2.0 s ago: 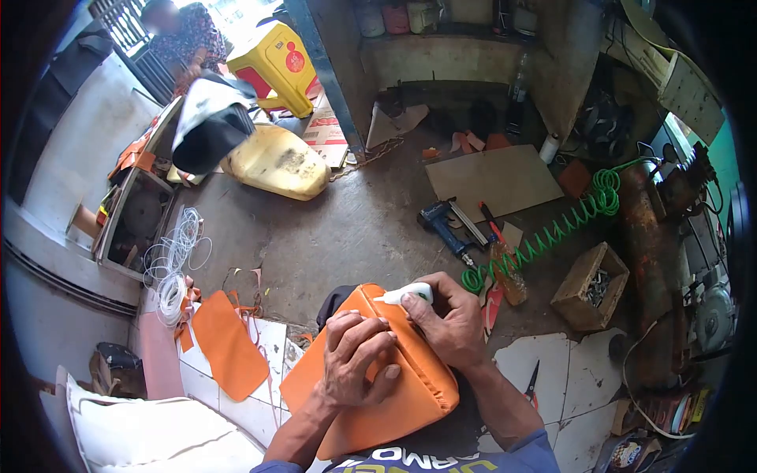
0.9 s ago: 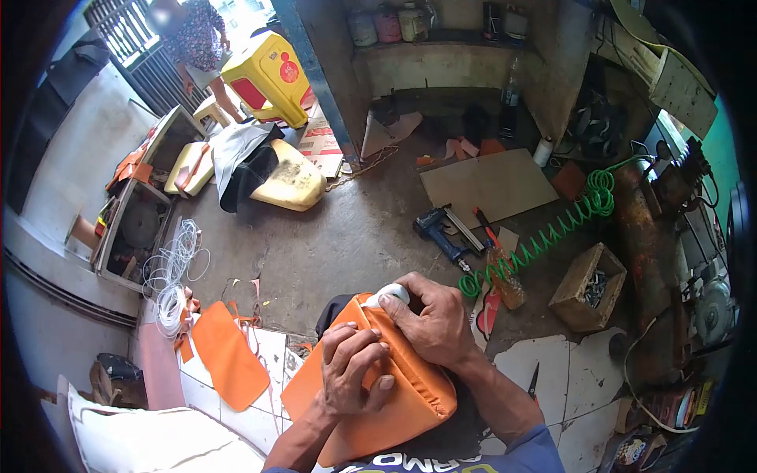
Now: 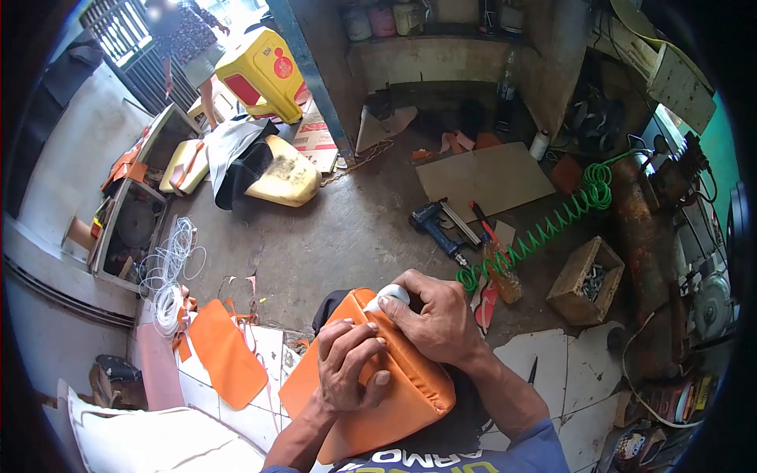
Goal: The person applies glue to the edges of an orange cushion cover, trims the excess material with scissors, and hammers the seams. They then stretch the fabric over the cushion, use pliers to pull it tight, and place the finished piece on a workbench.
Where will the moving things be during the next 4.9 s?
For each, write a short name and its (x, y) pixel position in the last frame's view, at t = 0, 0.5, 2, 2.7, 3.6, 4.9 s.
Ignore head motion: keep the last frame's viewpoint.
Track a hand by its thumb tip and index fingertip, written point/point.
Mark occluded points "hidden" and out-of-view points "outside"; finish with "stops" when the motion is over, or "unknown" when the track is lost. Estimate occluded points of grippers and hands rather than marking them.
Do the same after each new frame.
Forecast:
orange cushion: (368, 382) (370, 382) (377, 380) (379, 378) (381, 379) (384, 383)
small white glue bottle: (389, 298) (395, 305) (433, 343) (449, 356) (468, 369) (485, 376)
left hand: (387, 371)/(378, 342) (389, 369)/(378, 341) (387, 363)/(379, 336) (387, 361)/(379, 334) stops
right hand: (386, 300)/(397, 298) (389, 309)/(402, 304) (427, 349)/(434, 344) (445, 359)/(453, 356) (464, 372)/(465, 369) (481, 382)/(481, 381)

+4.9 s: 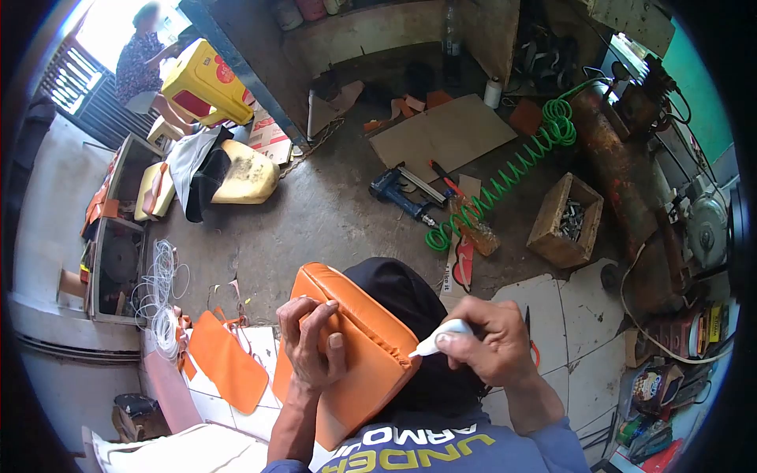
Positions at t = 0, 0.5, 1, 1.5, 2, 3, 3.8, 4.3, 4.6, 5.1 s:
orange cushion: (347, 357) (344, 356) (340, 348) (342, 351) (343, 350) (335, 350) (315, 355) (306, 360) (306, 361) (298, 372)
small white glue bottle: (445, 336) (446, 351) (447, 357) (445, 360) (446, 356) (570, 326) hidden hidden hidden hidden
left hand: (340, 330)/(331, 305) (339, 332)/(327, 305) (401, 390)/(387, 368) (411, 389)/(413, 373) (408, 384)/(414, 371) (391, 383)/(404, 363) (405, 389)/(420, 368) (411, 395)/(421, 376) (413, 397)/(419, 377) (404, 395)/(419, 371)
right hand: (440, 343)/(443, 342) (441, 354)/(443, 353) (444, 362)/(447, 357) (442, 363)/(444, 360) (445, 357)/(449, 355) (571, 322)/(570, 321) (356, 340)/(359, 283) (338, 328)/(353, 275) (333, 323)/(346, 271) (309, 316)/(325, 262)

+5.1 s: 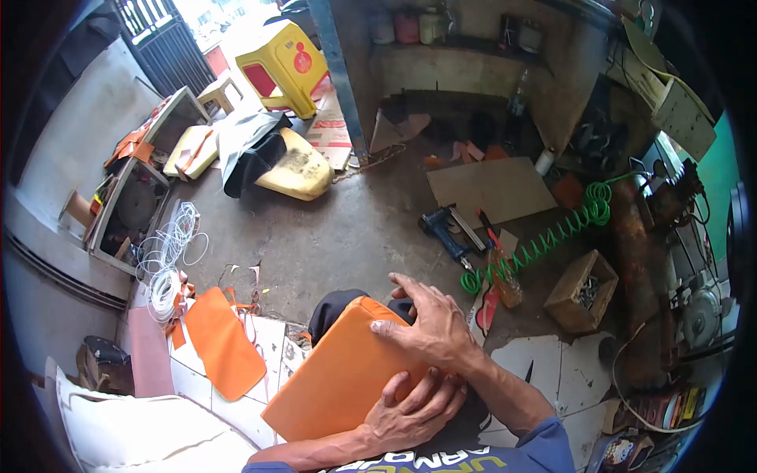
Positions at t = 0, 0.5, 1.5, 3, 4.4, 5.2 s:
orange cushion: (347, 376) (337, 383) (349, 396) (375, 380) (367, 390) (367, 390)
claw hammer with orange and black handle: (493, 236) (493, 236) (493, 236) (493, 236) (437, 331) (421, 324)
left hand: (438, 413)/(462, 392) (436, 420)/(460, 396) (438, 429)/(461, 406) (407, 387)/(386, 354) (369, 343)/(352, 302) (367, 341)/(355, 304)
right hand: (380, 325)/(399, 278) (358, 315)/(374, 289) (304, 311)/(329, 301) (515, 276)/(514, 271) (446, 351)/(440, 310) (430, 341)/(425, 310)

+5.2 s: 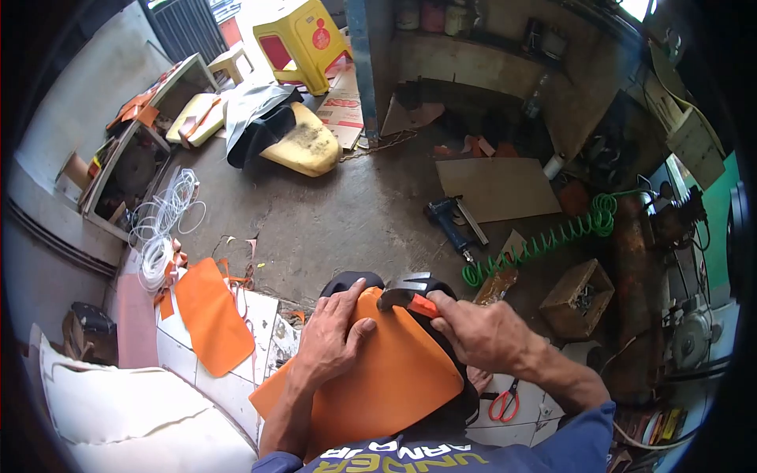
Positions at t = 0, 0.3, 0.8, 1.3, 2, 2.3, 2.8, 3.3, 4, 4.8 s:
orange cushion: (367, 376) (367, 374) (371, 374) (372, 372) (372, 368) (375, 366) (378, 364) (385, 365) (375, 367) (379, 387)
claw hammer with orange and black handle: (435, 310) (434, 308) (459, 325) (468, 328) (479, 351) (496, 358) (512, 373) (521, 409) (528, 355) hidden
left hand: (371, 324)/(361, 285) (373, 321)/(360, 281) (374, 318)/(363, 282) (374, 313)/(364, 283) (373, 306)/(365, 284) (369, 302)/(365, 285) (369, 301)/(366, 286) (367, 299)/(366, 288) (351, 302)/(351, 290) (272, 323)/(289, 329)
right hand: (440, 328)/(438, 296) (438, 327)/(439, 294) (453, 343)/(455, 314) (463, 349)/(468, 316) (476, 369)/(479, 348) (482, 374)/(485, 355) (499, 384)/(504, 364) (511, 406)/(518, 392) (525, 354)/(530, 350) (509, 329)/(482, 329)

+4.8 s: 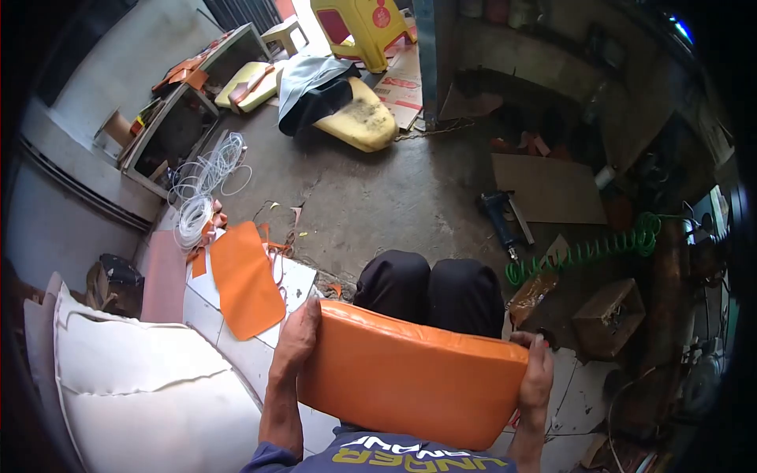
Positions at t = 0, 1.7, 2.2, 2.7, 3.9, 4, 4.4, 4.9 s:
orange cushion: (412, 374) (437, 278) (468, 312) (434, 276) (400, 270) (406, 269) (434, 274) (488, 315)
left hand: (312, 293)/(328, 301) (359, 346)/(307, 302) (396, 404)/(391, 360) (274, 310)/(277, 269) (255, 255)/(297, 262) (261, 253)/(300, 261) (278, 259)/(315, 268) (479, 288)/(484, 241)
right hand: (548, 333)/(522, 329) (449, 319)/(477, 270) (602, 233)/(575, 220) (576, 189)/(560, 183) (479, 300)/(490, 237) (468, 316)/(476, 255) (476, 306)/(508, 238) (538, 306)/(573, 252)

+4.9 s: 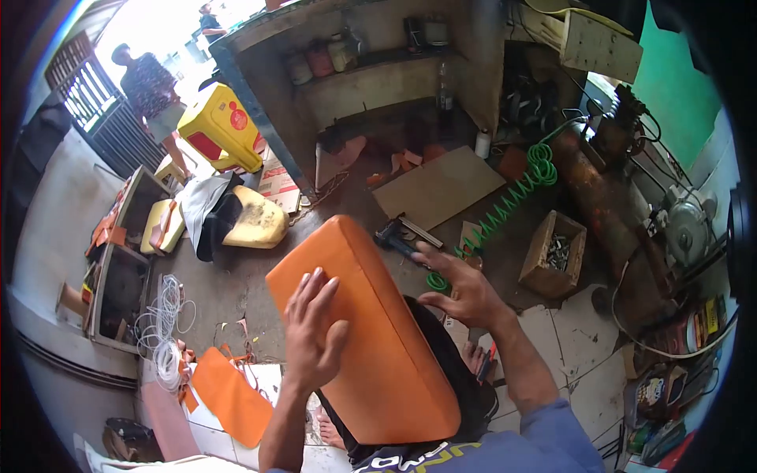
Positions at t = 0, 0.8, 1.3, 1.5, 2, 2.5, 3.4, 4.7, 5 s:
orange cushion: (367, 337) (373, 344) (365, 350) (367, 352) (367, 356) (369, 359) (372, 347) (314, 334) (312, 317)
claw hammer with orange and black handle: (490, 358) (505, 295) (402, 302) (409, 292) (380, 274) (381, 247) (433, 318) (517, 336) (517, 336)
left hand: (345, 321)/(332, 286) (330, 228)/(328, 227) (323, 232)/(323, 234) (322, 228)/(325, 237) (300, 233)/(320, 231) (294, 239)/(304, 229) (304, 231)/(321, 236) (235, 327)/(246, 315) (248, 332)/(266, 316)
right hand: (422, 305)/(422, 247) (499, 304)/(501, 285) (410, 316)/(369, 293) (404, 300)/(365, 279) (382, 281)/(338, 259) (367, 252)/(335, 229) (423, 339)/(387, 323) (365, 381)/(382, 301) (358, 389)/(359, 287)

